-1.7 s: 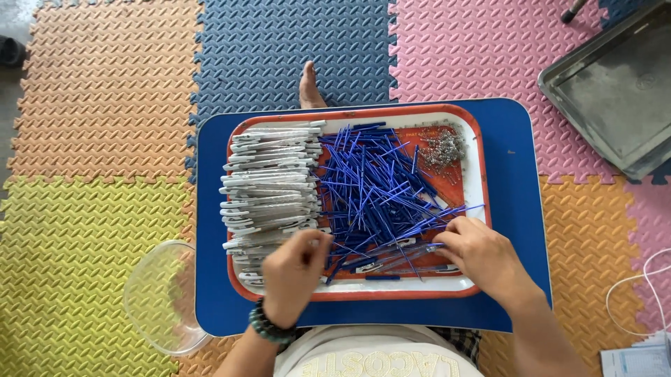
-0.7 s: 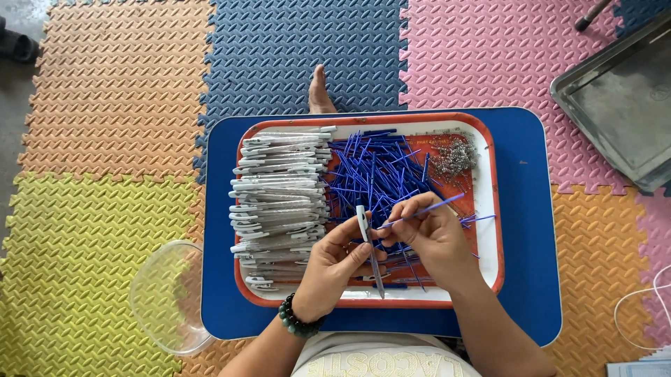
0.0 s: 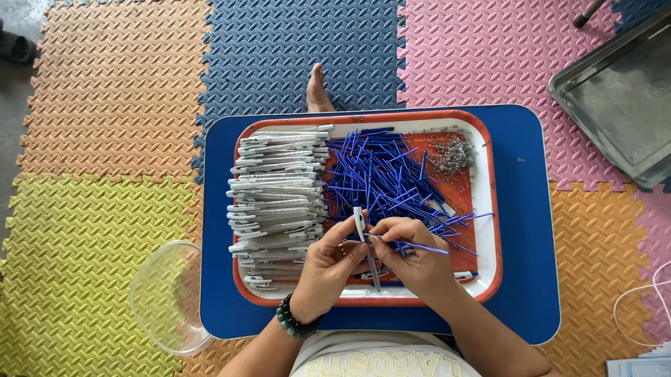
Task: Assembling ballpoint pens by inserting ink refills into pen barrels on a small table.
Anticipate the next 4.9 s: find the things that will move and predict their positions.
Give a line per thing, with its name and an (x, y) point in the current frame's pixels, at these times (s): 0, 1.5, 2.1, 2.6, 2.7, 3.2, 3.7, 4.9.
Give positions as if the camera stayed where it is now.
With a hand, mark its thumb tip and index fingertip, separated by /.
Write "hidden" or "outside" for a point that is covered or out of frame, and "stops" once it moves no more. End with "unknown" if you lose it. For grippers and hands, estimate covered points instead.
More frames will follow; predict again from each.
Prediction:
white and clear pen barrel: (368, 248) (368, 265) (366, 274) (355, 283) (356, 281) (343, 298) (352, 307) hidden
white and clear pen barrel: (459, 275) hidden hidden hidden hidden hidden hidden (452, 288)
thin blue ink refill: hidden hidden hidden hidden (370, 221) (381, 231) (401, 216) (533, 163)
dark blue pen plunger: hidden (372, 218) (385, 229) (402, 213) hidden hidden hidden hidden
left hand: (366, 251)/(363, 214) (368, 266)/(371, 231) (366, 275)/(378, 247) (355, 278)/(361, 231) (355, 273)/(367, 248) (347, 269)/(359, 260) (353, 281)/(364, 271) (430, 293)/(446, 283)
right hand: (373, 249)/(388, 238) (386, 226)/(377, 218) (388, 221)/(382, 220) (413, 199)/(401, 194) (395, 214)/(393, 193) (397, 213)/(383, 198) (410, 211)/(397, 209) (514, 166)/(510, 164)

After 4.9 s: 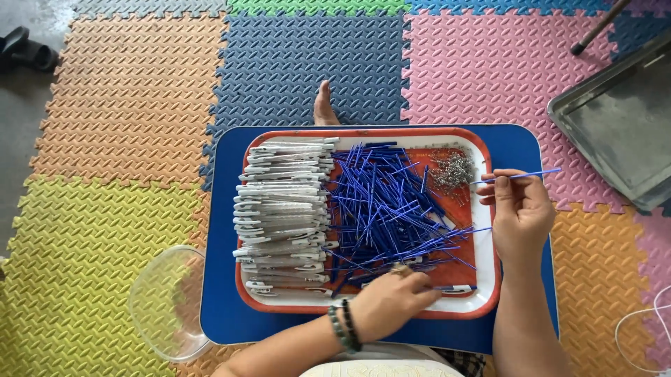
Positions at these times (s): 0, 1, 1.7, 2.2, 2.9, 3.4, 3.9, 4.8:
white and clear pen barrel: (440, 289) (373, 244) (363, 250) (364, 257) (361, 250) (359, 249) (362, 276) (351, 288)
thin blue ink refill: (516, 176) (476, 200) (423, 240) (411, 259) (409, 264) hidden hidden hidden
dark blue pen plunger: hidden hidden hidden hidden (358, 203) (362, 202) (424, 196) hidden
left hand: (423, 300)/(438, 291) (372, 248)/(373, 226) (361, 252)/(361, 217) (361, 263)/(360, 224) (364, 256)/(359, 219) (359, 251)/(360, 214) (359, 280)/(379, 252) (352, 264)/(360, 254)
right hand: (499, 179)/(496, 177) (447, 211)/(445, 206) (388, 246)/(394, 236) (369, 261)/(380, 254) (364, 250)/(375, 245) (378, 222)/(370, 202) (443, 177)/(432, 179) (384, 212)/(373, 223)

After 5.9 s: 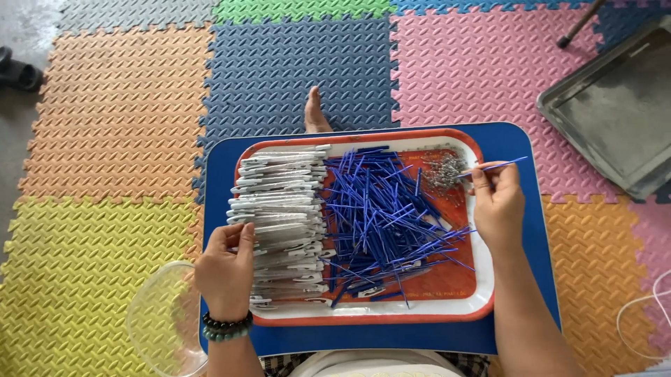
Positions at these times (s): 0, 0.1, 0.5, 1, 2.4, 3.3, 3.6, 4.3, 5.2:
white and clear pen barrel: (383, 288) (383, 288) (383, 288) (384, 279) (390, 274) (361, 258) (361, 260) (355, 261) (354, 298)
thin blue ink refill: (493, 167) (489, 166) (511, 168) (501, 174) (476, 194) (401, 252) (403, 257) (408, 225) hidden
dark blue pen plunger: hidden hidden hidden hidden hidden (348, 219) (348, 221) (342, 213) (420, 210)
left hand: (250, 228)/(241, 230) (250, 226)/(238, 223) (363, 288)/(365, 285) (369, 288)/(372, 278) (367, 278)/(368, 271) (347, 237)/(353, 216) (349, 241)/(353, 218) (341, 235)/(346, 214) (359, 276)/(368, 257)
right hand: (476, 173)/(480, 171) (473, 171)/(476, 167) (493, 169)/(497, 166) (480, 177)/(485, 172) (457, 206)/(451, 203) (365, 255)/(372, 250) (366, 255)/(375, 252) (382, 242)/(388, 198) (438, 193)/(425, 195)

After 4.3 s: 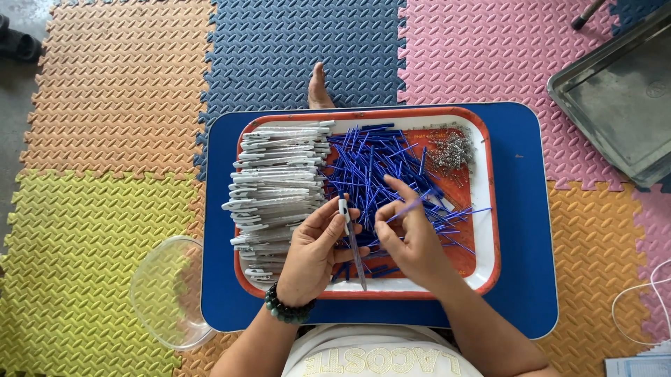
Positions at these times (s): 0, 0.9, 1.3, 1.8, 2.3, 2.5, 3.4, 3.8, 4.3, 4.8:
white and clear pen barrel: (353, 244) (352, 281) (349, 286) (335, 301) (267, 201) (273, 192) hidden hidden hidden hidden
white and clear pen barrel: hidden hidden hidden hidden hidden hidden (395, 248) (397, 250) (389, 245) (419, 228)
thin blue ink refill: hidden (376, 224) (372, 224) (376, 225) (515, 147) (502, 142) (479, 164) (443, 219) (441, 217) (479, 191)
dark blue pen plunger: (341, 195) (422, 192) hidden hidden hidden hidden hidden hidden hidden hidden
left hand: (339, 217)/(344, 196) (357, 258)/(367, 239) (354, 245)/(357, 239) (337, 247)/(340, 245) (238, 181)/(229, 189) (242, 181)/(236, 189) (373, 256)/(374, 256) (369, 259)/(380, 247) (360, 255)/(368, 230) (367, 237)/(375, 219)
right hand: (382, 225)/(388, 180) (441, 175)/(428, 176) (373, 223)/(356, 228) (394, 203)/(382, 212) (507, 146)/(504, 144) (495, 140)/(488, 142) (463, 173)/(461, 170) (428, 247)/(427, 239) (424, 255)/(419, 232) (468, 214)/(464, 204)

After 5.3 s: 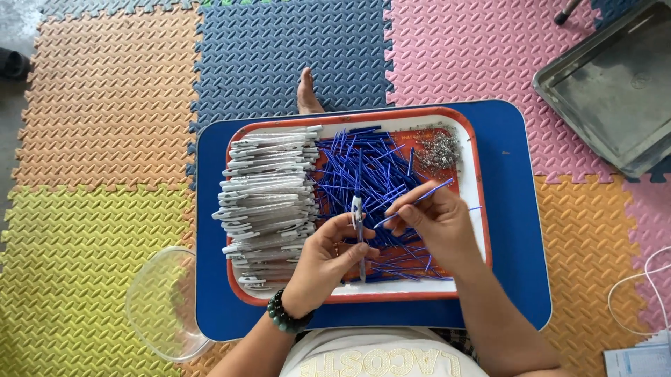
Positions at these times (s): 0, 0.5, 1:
thin blue ink refill: (414, 203) (396, 229) (404, 236)
right hand: (402, 211)/(402, 206) (373, 240)/(378, 228) (369, 244)/(381, 232)

